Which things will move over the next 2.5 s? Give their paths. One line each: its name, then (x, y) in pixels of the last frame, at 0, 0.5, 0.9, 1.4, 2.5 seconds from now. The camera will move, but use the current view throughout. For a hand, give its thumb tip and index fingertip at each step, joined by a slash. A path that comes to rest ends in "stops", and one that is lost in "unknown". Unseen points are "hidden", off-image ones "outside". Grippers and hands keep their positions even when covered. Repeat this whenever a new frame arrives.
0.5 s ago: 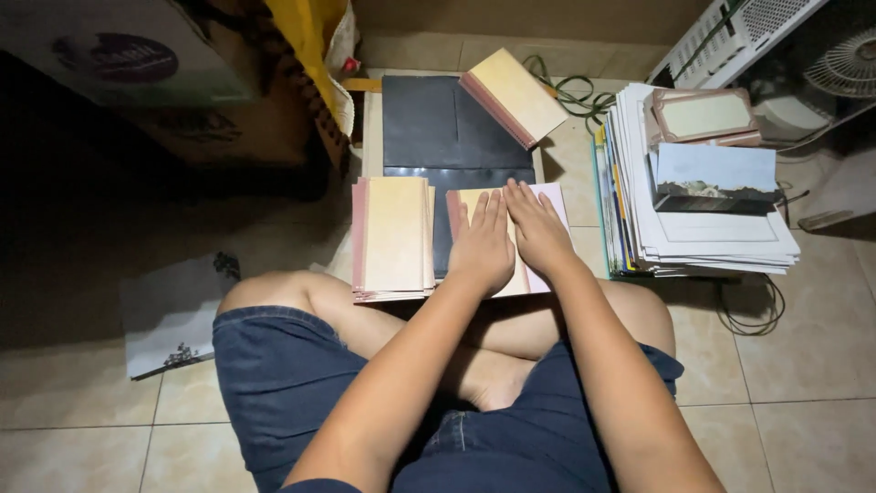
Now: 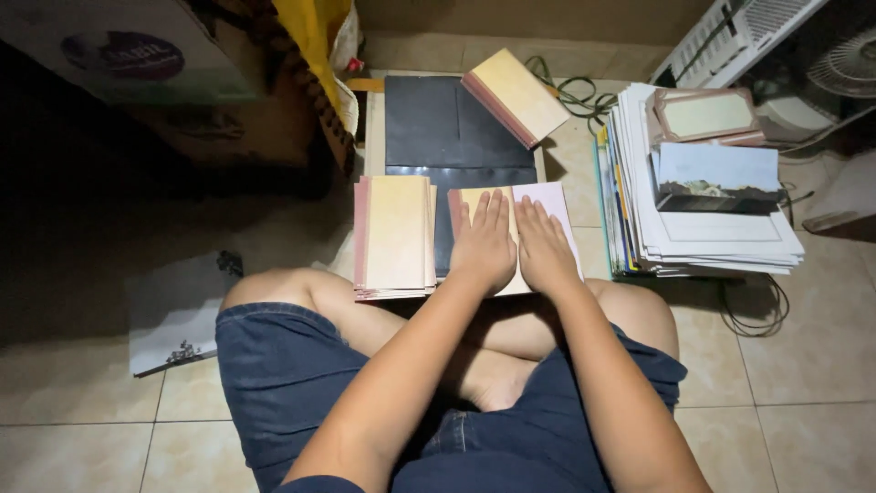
left hand: (506, 236)/(503, 202) (512, 222)/(508, 192) (509, 242)/(506, 210) (505, 239)/(502, 206) (517, 318)/(527, 276)
right hand: (524, 240)/(518, 205) (526, 270)/(521, 236) (529, 277)/(521, 242) (517, 238)/(510, 205) (548, 259)/(543, 237)

